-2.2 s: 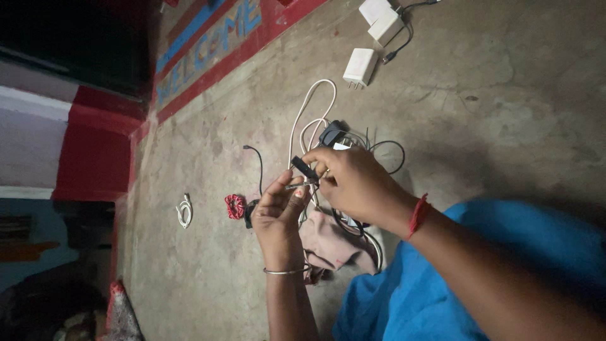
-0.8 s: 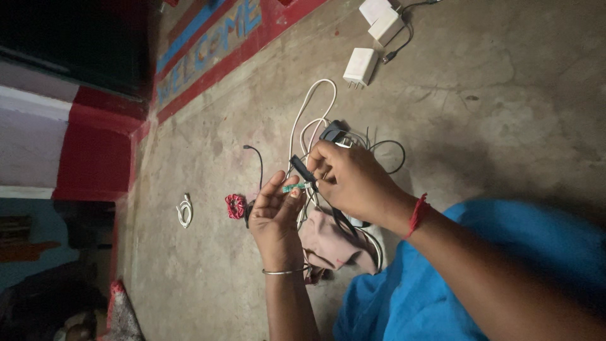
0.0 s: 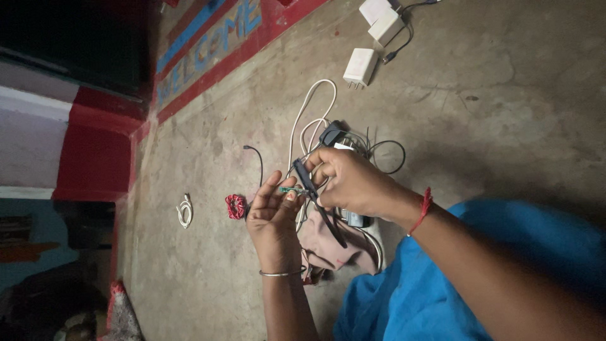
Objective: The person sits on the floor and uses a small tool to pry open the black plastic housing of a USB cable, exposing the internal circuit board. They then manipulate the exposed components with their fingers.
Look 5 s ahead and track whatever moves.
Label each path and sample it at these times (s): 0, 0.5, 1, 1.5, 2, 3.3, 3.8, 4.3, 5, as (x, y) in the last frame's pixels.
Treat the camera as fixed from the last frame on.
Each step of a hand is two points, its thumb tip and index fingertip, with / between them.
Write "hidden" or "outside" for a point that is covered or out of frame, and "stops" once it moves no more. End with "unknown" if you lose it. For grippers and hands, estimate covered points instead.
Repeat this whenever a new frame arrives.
small green circuit board: (292, 190) (293, 191) (293, 190) (296, 188) (293, 188) (293, 184) (288, 172) (253, 168) (243, 175)
black plastic housing with cable: (305, 177) (306, 179) (307, 180) (306, 180) (307, 180) (309, 177) (303, 160) (259, 153) (260, 163)
left hand: (292, 195)/(278, 174) (290, 194)/(278, 174) (292, 194)/(279, 175) (293, 193)/(280, 174) (289, 193)/(279, 175) (289, 188)/(284, 176) (284, 176)/(280, 165) (246, 170)/(248, 157) (236, 179)/(239, 166)
right hand: (322, 203)/(305, 176) (321, 204)/(306, 181) (323, 205)/(305, 179) (322, 204)/(305, 181) (322, 205)/(307, 180) (325, 201)/(308, 173) (315, 185)/(305, 155) (274, 176)/(273, 160) (270, 192)/(272, 172)

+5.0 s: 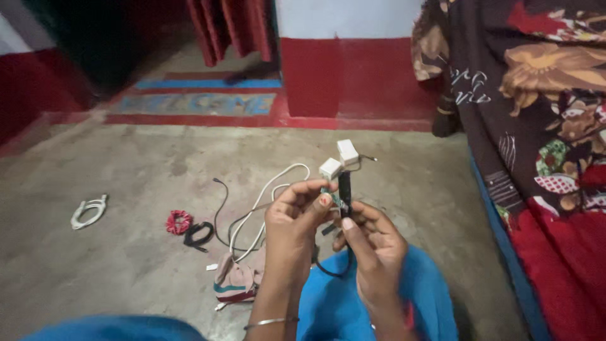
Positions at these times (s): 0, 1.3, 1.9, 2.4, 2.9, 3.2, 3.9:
small green circuit board: (332, 197) (348, 201) (349, 203) (351, 204) stops
black plastic housing with cable: (345, 191) (361, 198) (361, 198) (368, 197) stops
left hand: (327, 198)/(325, 185) (342, 195)/(342, 181) (344, 200)/(350, 186) (345, 201)/(348, 188) (341, 200)/(349, 189) (334, 195)/(351, 189) (349, 207)/(353, 185)
right hand: (347, 225)/(350, 205) (368, 228)/(365, 210) (368, 229)/(363, 210) (372, 226)/(371, 208) stops

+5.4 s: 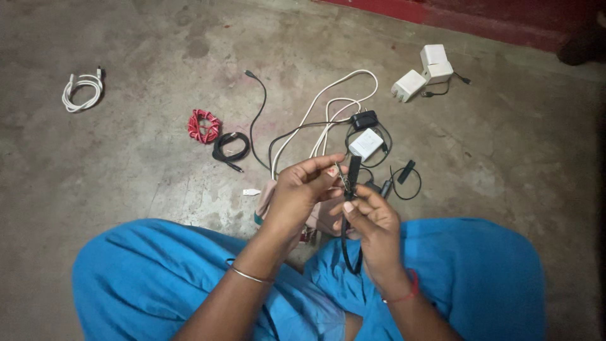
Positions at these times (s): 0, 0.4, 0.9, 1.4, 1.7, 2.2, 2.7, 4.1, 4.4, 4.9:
small green circuit board: (341, 175) (341, 175) (338, 178) (337, 185) (342, 187) (342, 190) (342, 196) (335, 206) (341, 197) (351, 201)
black plastic housing with cable: (353, 174) (354, 176) (356, 175) (358, 175) (357, 175) (355, 175) (358, 175) (353, 185) (359, 184) (369, 185)
left hand: (334, 172)/(341, 159) (335, 177)/(341, 158) (334, 180)/(338, 157) (342, 191)/(344, 162) (338, 183)/(341, 160) (341, 181)/(340, 167) (335, 187)/(340, 166) (300, 159)/(293, 146) (330, 182)/(333, 173) (337, 206)/(346, 177)
right hand: (347, 204)/(344, 189) (349, 204)/(348, 187) (350, 203)/(349, 184) (349, 203)/(349, 186) (348, 204)/(348, 186) (348, 204)/(347, 186) (350, 204)/(348, 186) (351, 211)/(348, 196) (354, 209)/(349, 195) (359, 203)/(354, 196)

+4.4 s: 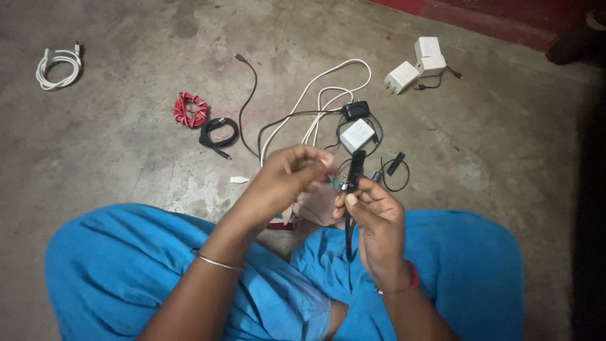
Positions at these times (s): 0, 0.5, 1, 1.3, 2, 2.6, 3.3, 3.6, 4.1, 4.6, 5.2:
small green circuit board: (336, 184) (346, 187) (346, 186) (347, 184) (346, 171) (351, 171) (335, 176) (338, 175) (338, 181) stops
black plastic housing with cable: (355, 170) (365, 172) (370, 170) (373, 167) (373, 155) (367, 158) (342, 186) (340, 172) (342, 181) stops
left hand: (325, 168)/(328, 159) (332, 192)/(342, 163) (329, 196)/(346, 161) (331, 193)/(345, 159) (332, 175)/(335, 137) (333, 169)/(332, 137) (326, 158)/(315, 129) (326, 157)/(316, 129) (333, 166)/(322, 140) (332, 174)/(329, 148) (333, 171)/(330, 148)
right hand: (349, 196)/(344, 182) (354, 190)/(349, 183) (356, 190)/(352, 182) (361, 187)/(356, 179) (364, 186)/(363, 168) (363, 183)/(357, 175) (342, 192)/(326, 188) (346, 188)/(327, 187) (344, 194)/(331, 201) (347, 197)/(334, 203) (346, 197)/(328, 198)

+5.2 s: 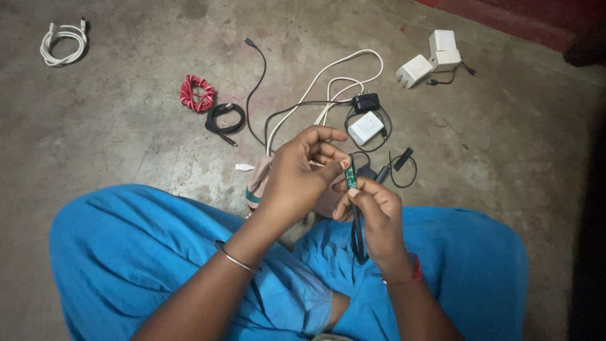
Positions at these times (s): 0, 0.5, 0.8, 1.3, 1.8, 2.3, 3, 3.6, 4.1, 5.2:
small green circuit board: (350, 176) (349, 175) (350, 175) (348, 175) (347, 176) (350, 177) (350, 175) (351, 172) (345, 170) (364, 163)
black plastic housing with cable: (353, 172) (353, 173) (352, 173) (351, 172) (350, 172) (353, 173) (353, 172) (366, 162) (371, 159) (375, 166)
left hand: (344, 162)/(343, 139) (343, 162)/(345, 139) (344, 162)/(344, 140) (342, 162)/(343, 141) (342, 161)/(343, 140) (344, 162)/(345, 142) (344, 161)/(347, 140) (345, 164)/(346, 146) (345, 170)/(345, 142) (356, 183)/(354, 153)
right hand: (355, 189)/(337, 190) (353, 189)/(339, 192) (354, 188)/(338, 192) (351, 188)/(335, 188) (349, 189)/(333, 187) (354, 187)/(338, 190) (354, 188)/(338, 188) (356, 188)/(358, 169) (361, 182)/(358, 170) (363, 182)/(360, 178)

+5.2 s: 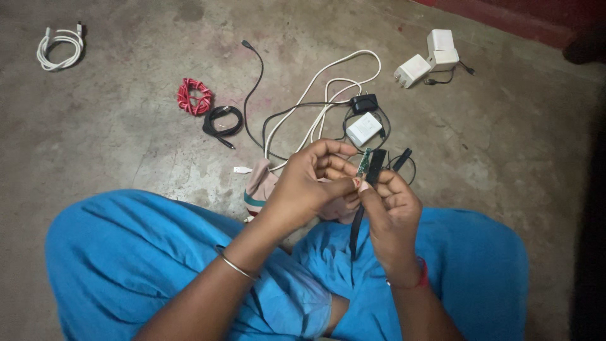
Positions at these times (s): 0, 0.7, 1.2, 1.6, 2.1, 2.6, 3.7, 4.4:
small green circuit board: (364, 164) (356, 170) (353, 166) (297, 108) (351, 156) (366, 172) (359, 171) (360, 178)
black plastic housing with cable: (375, 167) (368, 166) (366, 165) (369, 179) (395, 146) (381, 147) (340, 139) (340, 139)
left hand: (356, 184)/(354, 154) (347, 171)/(339, 157) (343, 168)/(327, 156) (292, 122)/(272, 113) (336, 169)/(324, 147) (352, 179)/(353, 167) (348, 173)/(353, 158) (351, 180)/(356, 169)
right hand: (362, 183)/(360, 178) (358, 182)/(355, 178) (356, 183)/(352, 179) (357, 194)/(352, 191) (375, 172)/(385, 149) (371, 172)/(367, 163) (372, 180)/(364, 176) (366, 186)/(361, 183)

